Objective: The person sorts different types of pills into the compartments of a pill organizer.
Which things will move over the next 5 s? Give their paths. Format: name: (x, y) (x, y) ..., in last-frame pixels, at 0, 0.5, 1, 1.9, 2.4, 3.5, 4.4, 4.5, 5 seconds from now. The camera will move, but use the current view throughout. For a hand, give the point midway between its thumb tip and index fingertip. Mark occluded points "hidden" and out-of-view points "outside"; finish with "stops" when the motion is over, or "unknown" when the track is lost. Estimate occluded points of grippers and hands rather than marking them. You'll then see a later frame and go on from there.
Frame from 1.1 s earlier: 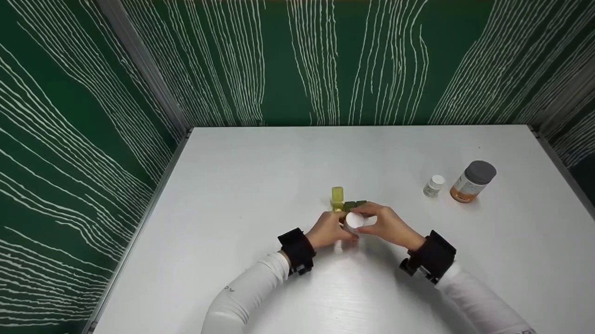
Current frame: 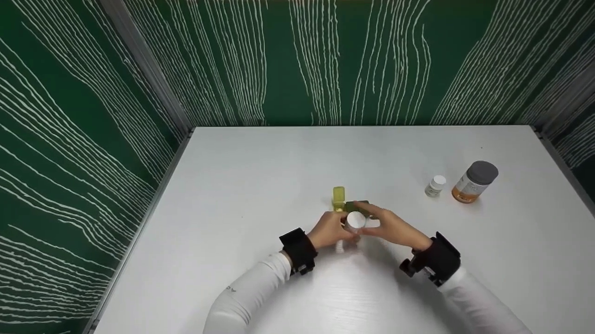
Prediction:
white-capped pill bottle with red-orange label: (353, 227) (353, 227) (354, 227) (353, 227) (354, 228) (354, 228) (354, 228) (354, 229) (370, 210)
right hand: (367, 215) (365, 219) (367, 217) (366, 222) (369, 217) (364, 219) (367, 220) (367, 220) (384, 204)

